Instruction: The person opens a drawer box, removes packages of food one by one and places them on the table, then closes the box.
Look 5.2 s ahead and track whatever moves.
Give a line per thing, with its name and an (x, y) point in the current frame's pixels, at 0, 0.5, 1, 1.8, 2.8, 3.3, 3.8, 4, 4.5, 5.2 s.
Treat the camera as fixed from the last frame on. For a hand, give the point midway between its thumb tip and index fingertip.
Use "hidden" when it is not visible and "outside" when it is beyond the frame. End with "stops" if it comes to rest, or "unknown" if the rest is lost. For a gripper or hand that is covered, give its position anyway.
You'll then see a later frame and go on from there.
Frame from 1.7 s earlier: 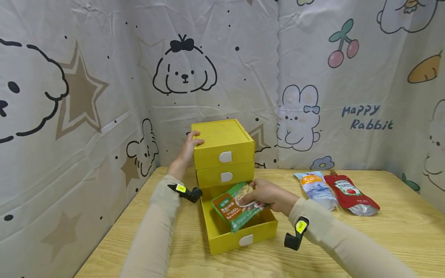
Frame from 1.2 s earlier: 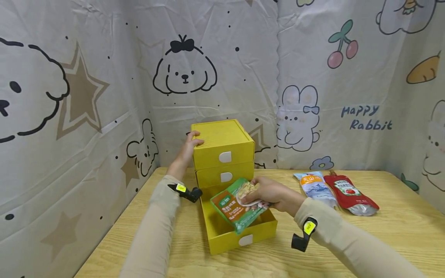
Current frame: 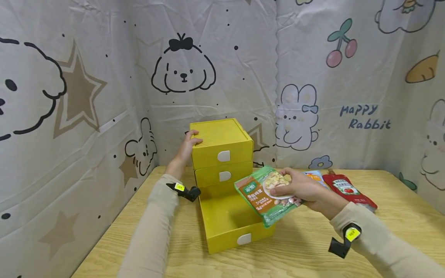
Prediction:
green food pouch: (268, 195) (289, 195) (311, 201) (328, 223) (338, 233) (342, 238) stops
right hand: (271, 183) (291, 182) (313, 189) (334, 213) unknown

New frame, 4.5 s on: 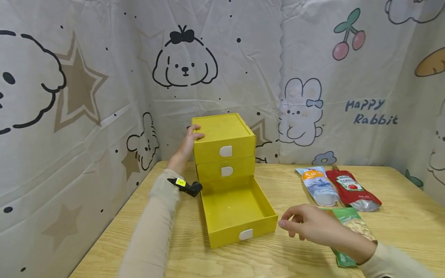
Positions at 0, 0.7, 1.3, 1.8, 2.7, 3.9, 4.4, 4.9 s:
yellow drawer with white tab: (238, 212) (238, 212) (238, 212) (237, 210) (236, 207) (235, 204) (234, 203) (232, 201)
right hand: (277, 222) (251, 232) (246, 232) (245, 227) (242, 221) (240, 218) (237, 215) (235, 211)

